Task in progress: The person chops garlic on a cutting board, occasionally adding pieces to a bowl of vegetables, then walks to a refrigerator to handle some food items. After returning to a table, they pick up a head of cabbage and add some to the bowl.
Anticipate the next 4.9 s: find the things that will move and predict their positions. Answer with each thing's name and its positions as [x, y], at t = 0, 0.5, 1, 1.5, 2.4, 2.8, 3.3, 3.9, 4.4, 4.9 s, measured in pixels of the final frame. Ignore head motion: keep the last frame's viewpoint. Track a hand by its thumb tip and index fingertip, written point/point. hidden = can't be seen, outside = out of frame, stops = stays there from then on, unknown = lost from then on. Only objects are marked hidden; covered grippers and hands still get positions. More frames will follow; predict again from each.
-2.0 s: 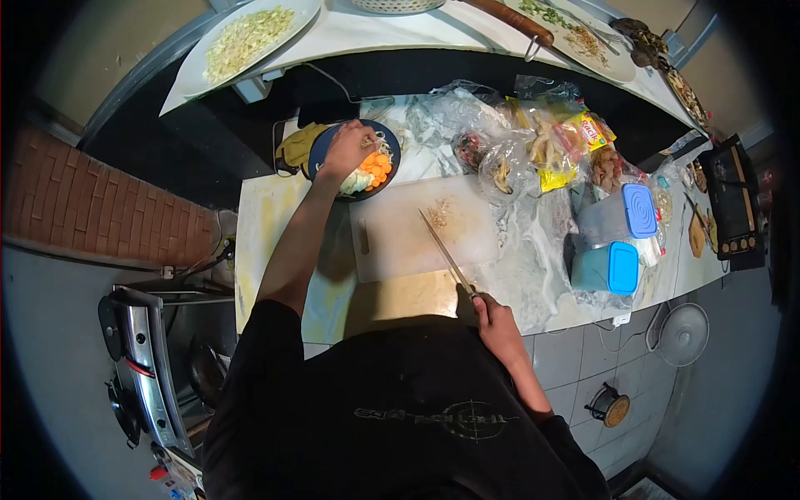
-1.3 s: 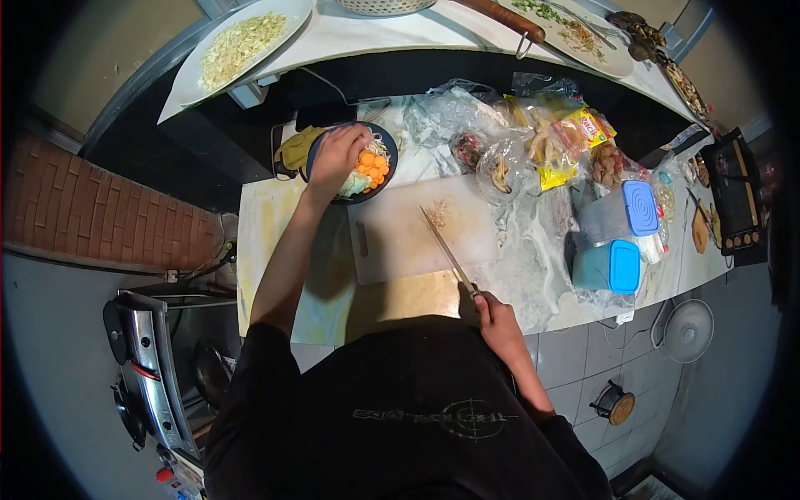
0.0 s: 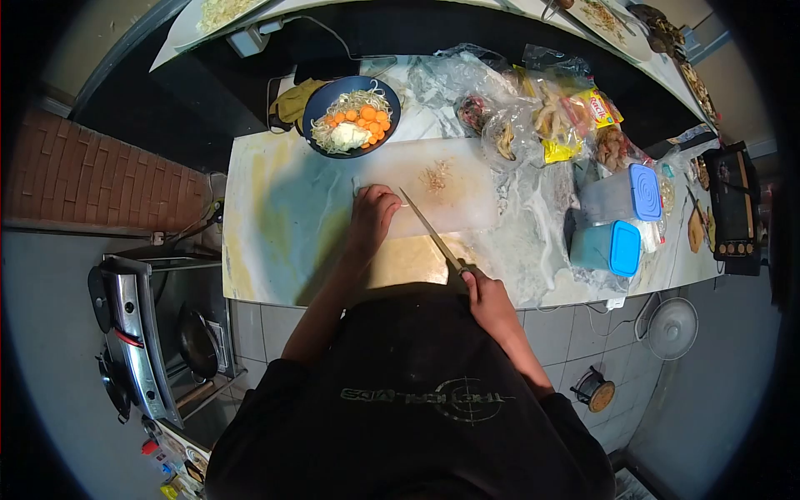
long kitchen knife: [440, 242] [458, 225] [446, 220] [444, 219] [440, 256] [470, 224] [467, 204] [468, 202] [465, 215] [451, 252]
left hand: [397, 203]/[396, 200] [360, 175]/[364, 172] [336, 136]/[331, 123] [366, 203]/[354, 184] [429, 185]/[419, 138] [406, 140]/[400, 143] [371, 85]/[365, 84] [373, 78]/[375, 75] [371, 95]/[374, 90] [404, 209]/[404, 205]
right hand: [466, 270]/[468, 276] [481, 254]/[480, 261] [472, 260]/[477, 261] [466, 255]/[474, 258] [442, 299]/[455, 305] [484, 266]/[484, 273] [484, 239]/[483, 249] [487, 238]/[484, 247] [483, 253]/[480, 262] [479, 286]/[481, 293]

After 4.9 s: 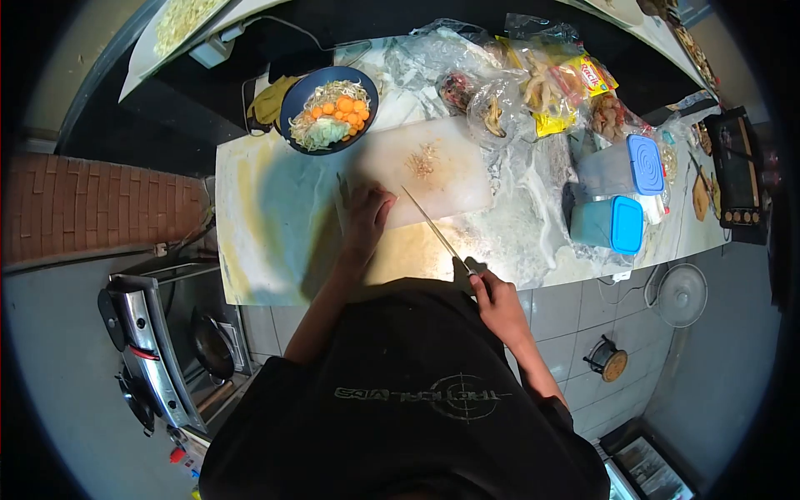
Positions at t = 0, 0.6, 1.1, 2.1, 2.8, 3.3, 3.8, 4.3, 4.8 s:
long kitchen knife: [442, 240] [439, 242] [442, 236] [461, 215] [463, 213] [459, 217] [445, 227] [429, 238] [425, 233]
bean sprout: hidden hidden hidden hidden hidden hidden [391, 184] [381, 201] [382, 201]
left hand: [391, 200]/[390, 196] [386, 200]/[388, 197] [387, 200]/[388, 196] [330, 86]/[332, 80] [349, 83]/[349, 78] [349, 89]/[348, 81] [390, 183]/[389, 182] [387, 191]/[385, 188] [391, 190]/[388, 189]
right hand: [474, 274]/[477, 280] [469, 272]/[477, 283] [471, 259]/[483, 268] [486, 257]/[488, 271] [488, 254]/[488, 269] [486, 256]/[486, 267] [471, 267]/[472, 277] [454, 272]/[459, 280] [451, 267]/[456, 273]

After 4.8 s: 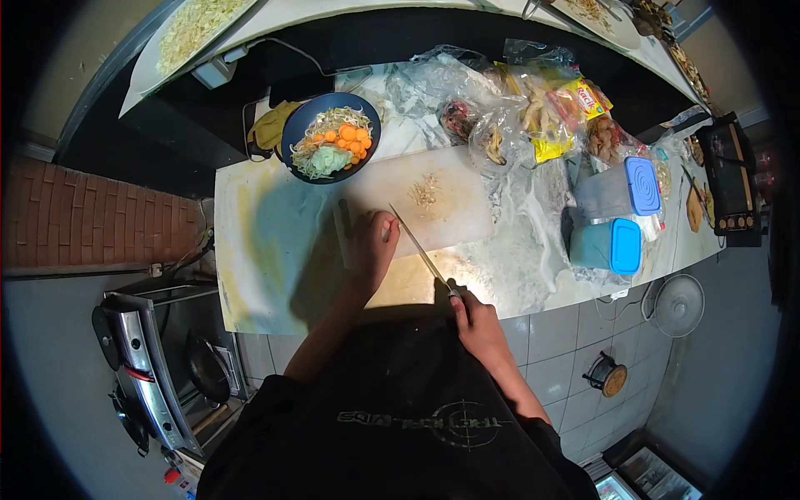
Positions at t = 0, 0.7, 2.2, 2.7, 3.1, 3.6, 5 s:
long kitchen knife: [429, 262] [436, 255] [432, 253] [441, 253] [435, 258] [452, 247] [447, 241]
left hand: [394, 220]/[391, 219] [397, 227]/[397, 221] [397, 226]/[391, 222] [399, 224]/[394, 222] [399, 223]/[393, 221] [346, 183]/[342, 181] [333, 107]/[334, 105]
right hand: [455, 296]/[459, 301] [460, 289]/[464, 297] [459, 282]/[466, 290] [467, 285]/[471, 291] [461, 290]/[465, 295] [474, 281]/[477, 281] [471, 276]/[476, 283]

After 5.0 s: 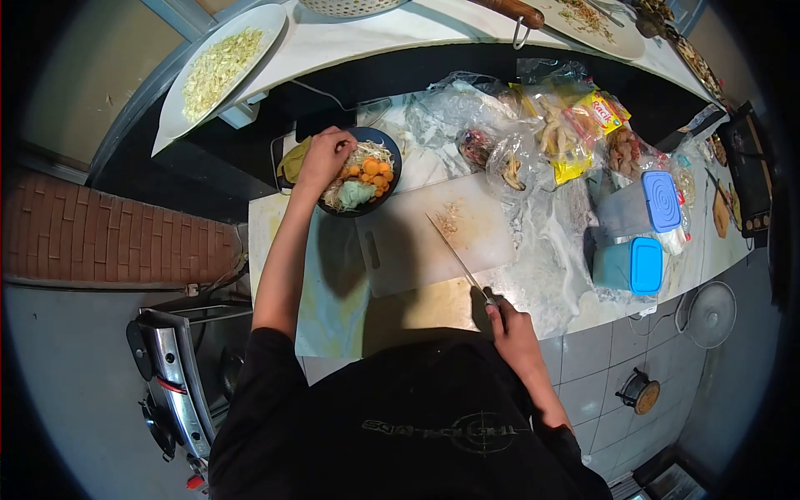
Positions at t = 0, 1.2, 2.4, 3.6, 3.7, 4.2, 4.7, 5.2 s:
long kitchen knife: [468, 270] [455, 289] [469, 278] [465, 272] [466, 273] [467, 276] [465, 275] [471, 272]
bean sprout: [342, 146] [412, 252] hidden hidden hidden hidden hidden hidden
bean sprout: hidden hidden hidden hidden hidden hidden [346, 135] [390, 195]
left hand: [354, 144]/[355, 141] [411, 256]/[406, 250] [376, 230]/[375, 229] [341, 131]/[340, 128] [342, 133]/[342, 129] [339, 130]/[344, 123] [347, 137]/[347, 124] [396, 194]/[394, 187]
right hand: [490, 304]/[496, 310] [479, 317]/[485, 328] [488, 309]/[494, 316] stops

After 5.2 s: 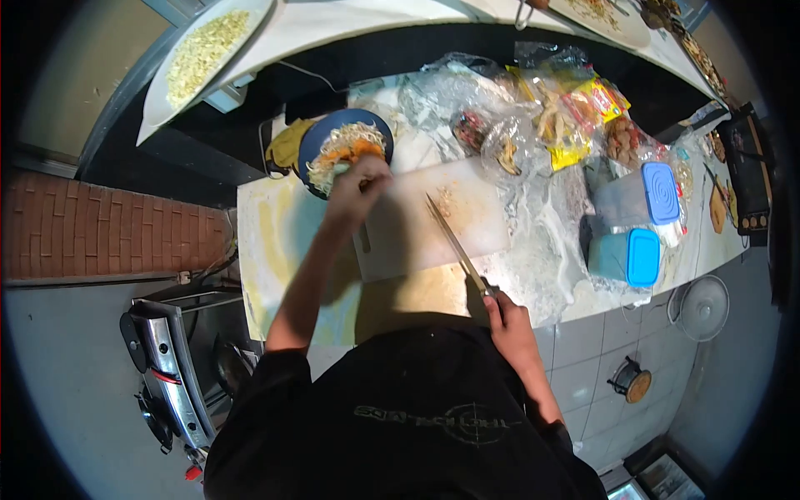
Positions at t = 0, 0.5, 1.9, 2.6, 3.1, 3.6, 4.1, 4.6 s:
long kitchen knife: [465, 259] [456, 270] [457, 272] [449, 274] [448, 277] [466, 256] stops
bean sprout: [381, 179] [408, 239] [408, 233] hidden hidden hidden hidden hidden
left hand: [387, 178]/[386, 170] [414, 240]/[411, 224] [405, 240]/[408, 234] [403, 238]/[399, 226] [403, 239]/[399, 229] [340, 193]/[334, 184] [317, 151]/[316, 143] [362, 126]/[357, 127]
right hand: [487, 296]/[493, 303] [482, 304]/[489, 317] [492, 305]/[504, 313] [480, 305]/[489, 316] [473, 307]/[483, 313] [493, 295]/[497, 307] stops

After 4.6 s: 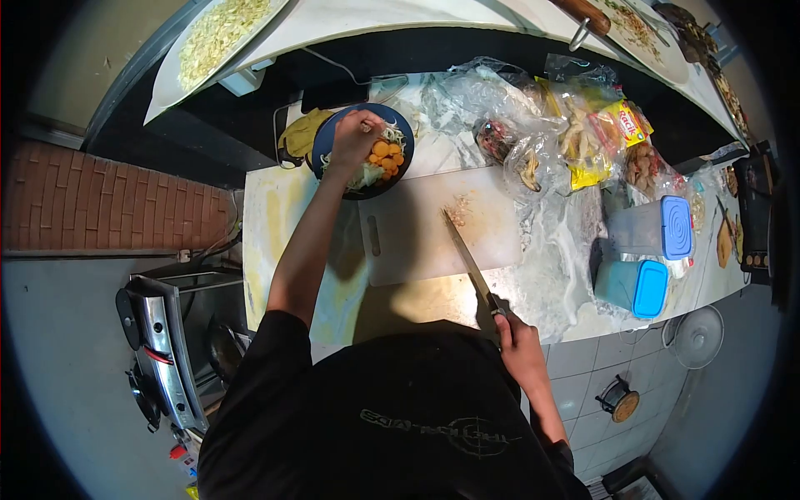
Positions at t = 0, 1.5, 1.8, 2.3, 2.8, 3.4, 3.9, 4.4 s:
long kitchen knife: [475, 271] [456, 284] [452, 283] [455, 279] [483, 269] [481, 272] [484, 267] [477, 266]
left hand: [383, 123]/[378, 123] [420, 242]/[418, 241] [420, 242]/[417, 240] [420, 240]/[417, 239] [415, 245]/[413, 241] [325, 159]/[321, 156] [353, 153]/[350, 148] [347, 136]/[344, 128]
right hand: [500, 313]/[501, 324] [479, 322]/[484, 329] [474, 321]/[482, 334] [478, 315]/[485, 323] [498, 312]/[499, 322] stops

